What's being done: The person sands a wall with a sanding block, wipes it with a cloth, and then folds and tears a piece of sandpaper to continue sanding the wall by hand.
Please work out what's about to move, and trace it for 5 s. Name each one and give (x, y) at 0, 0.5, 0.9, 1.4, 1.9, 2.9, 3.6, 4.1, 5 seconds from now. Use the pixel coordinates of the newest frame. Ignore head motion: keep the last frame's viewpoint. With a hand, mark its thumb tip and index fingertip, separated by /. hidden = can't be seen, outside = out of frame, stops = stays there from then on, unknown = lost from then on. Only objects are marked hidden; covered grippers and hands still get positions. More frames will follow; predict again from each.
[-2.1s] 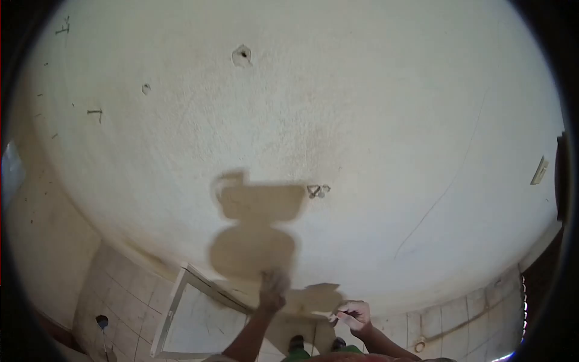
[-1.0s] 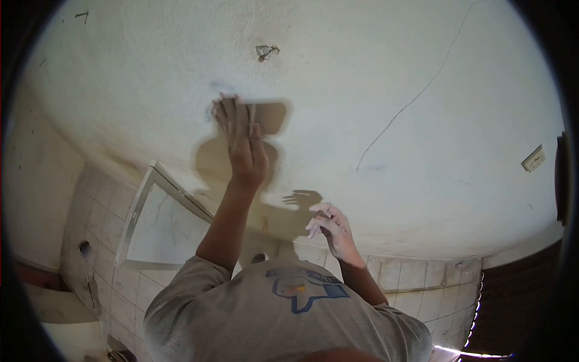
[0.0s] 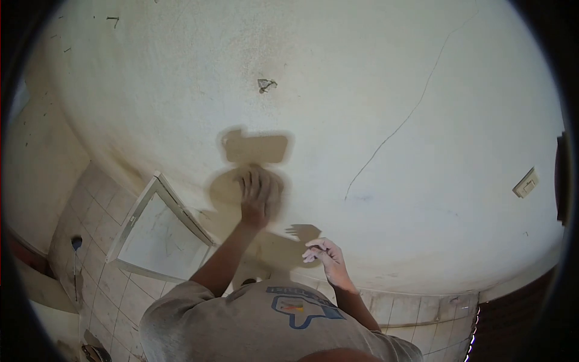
folded reddish sandpaper with pale backing: (255, 179) (251, 193) (217, 119) (224, 133) (235, 146) (233, 169) (274, 183) (230, 128) (251, 165)
left hand: (271, 197)/(266, 175) (264, 203)/(259, 185) (244, 154)/(241, 133) (240, 150)/(239, 126) (248, 168)/(244, 147) (250, 181)/(244, 164) (296, 201)/(293, 182) (254, 145)/(244, 127) (266, 181)/(260, 159)
right hand: (314, 252)/(308, 247) (299, 260)/(293, 255) (305, 265)/(299, 256) (315, 268)/(314, 258) (296, 268)/(298, 247) (281, 273)/(280, 257) (305, 268)/(307, 257) (303, 263)/(307, 263) (307, 261)/(308, 261)

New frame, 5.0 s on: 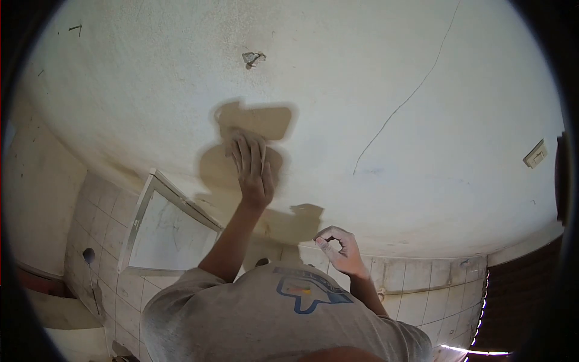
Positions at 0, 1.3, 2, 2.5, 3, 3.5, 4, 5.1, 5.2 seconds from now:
folded reddish sandpaper with pale backing: (247, 148) (247, 154) (220, 129) (247, 140) (246, 156) (253, 135) (178, 98) (256, 179) (230, 160)
left hand: (266, 163)/(256, 140) (261, 169)/(251, 147) (237, 142)/(230, 121) (262, 159)/(255, 136) (264, 173)/(251, 153) (272, 157)/(264, 135) (199, 121)/(193, 103) (270, 190)/(267, 176) (246, 164)/(239, 146)
right hand: (320, 241)/(320, 241) (336, 237)/(335, 240) (332, 241)/(332, 243) (332, 240)/(331, 242) (324, 234)/(323, 236) (318, 232)/(316, 236) (322, 231)/(320, 233) stops

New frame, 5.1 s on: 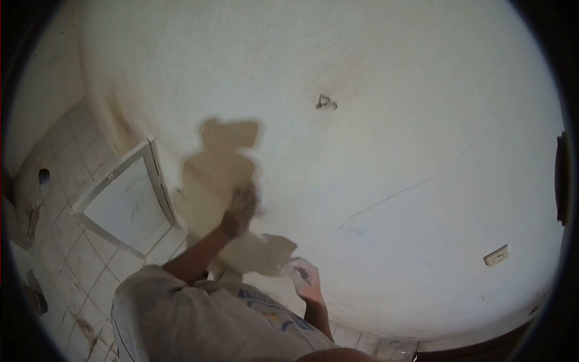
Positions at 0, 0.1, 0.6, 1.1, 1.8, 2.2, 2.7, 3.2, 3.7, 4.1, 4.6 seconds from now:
folded reddish sandpaper with pale backing: (245, 197) (240, 171) (258, 189) (268, 188) (273, 150) (269, 190) (267, 153) (275, 147) (268, 142) (272, 165) (249, 198)
left hand: (253, 213)/(256, 199) (252, 182)/(254, 163) (261, 205)/(271, 188) (267, 204)/(273, 188) (263, 174)/(276, 155) (268, 206)/(276, 188) (271, 178)/(277, 154) (279, 174)/(284, 149) (271, 170)/(277, 146) (276, 186)/(281, 164) (251, 217)/(260, 200)
right hand: (287, 268)/(284, 270) (289, 268)/(287, 269) (286, 274)/(284, 275) (268, 277)/(267, 278) (281, 276)/(280, 274) (281, 275)/(278, 273) (276, 271)/(270, 275) (277, 274)/(271, 275) (279, 278)/(275, 283) (290, 273)/(283, 276) (275, 275)/(270, 276)

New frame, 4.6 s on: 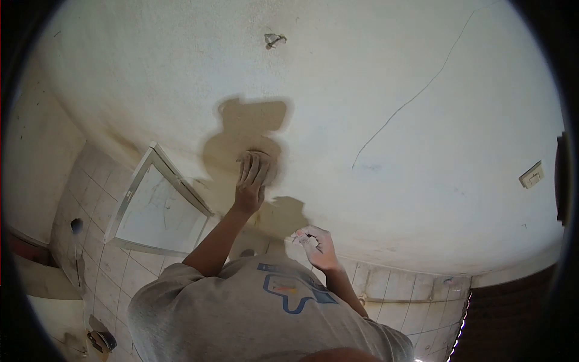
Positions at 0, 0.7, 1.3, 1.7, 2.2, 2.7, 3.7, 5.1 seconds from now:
folded reddish sandpaper with pale backing: (256, 163) (271, 91) (248, 215) (257, 240) (265, 282) (277, 254) (273, 166) (274, 162)
left hand: (264, 181)/(267, 161) (280, 113)/(281, 84) (245, 212)/(250, 212) (242, 235)/(246, 233) (240, 298)/(237, 270) (253, 245)/(271, 229) (201, 172)/(213, 179) (205, 181)/(218, 193)
right hand: (300, 234)/(296, 236) (300, 226)/(296, 229) (270, 243)/(272, 243) (263, 258)/(269, 240) (272, 284)/(271, 273) (282, 254)/(282, 245) (254, 163)/(266, 150) (261, 173)/(273, 155)

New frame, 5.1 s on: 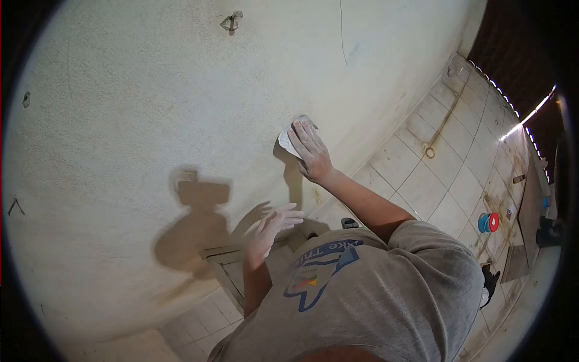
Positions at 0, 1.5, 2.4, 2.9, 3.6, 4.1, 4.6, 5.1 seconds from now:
folded reddish sandpaper with pale backing: (296, 135) hidden hidden hidden (246, 79) (273, 59) (303, 119) (287, 141)

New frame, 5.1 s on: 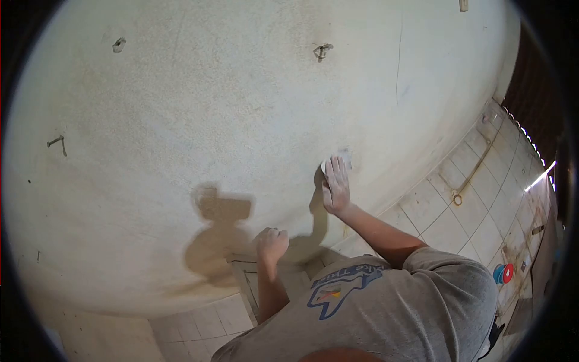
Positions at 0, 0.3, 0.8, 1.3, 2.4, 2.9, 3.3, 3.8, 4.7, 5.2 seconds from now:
folded reddish sandpaper with pale backing: (337, 163) (331, 100) (366, 191) (388, 206) (390, 185) (368, 194) (344, 194) (350, 197) (348, 220) (372, 165)
left hand: (282, 234)/(280, 236) (289, 229)/(289, 239) (314, 227)/(313, 240) (376, 220)/(376, 216) (385, 194)/(386, 190) (361, 197)/(371, 194) (336, 190)/(350, 192) (345, 195)/(353, 198) (344, 217)/(345, 212) (389, 179)/(376, 153)
right hand: (324, 182)/(326, 159) (313, 129)/(315, 96) (366, 202)/(361, 186) (402, 197)/(388, 197) (404, 202)/(402, 187) (369, 223)/(378, 173) (348, 217)/(356, 172) (354, 220)/(353, 184) (359, 217)/(354, 208) (384, 172)/(384, 172)

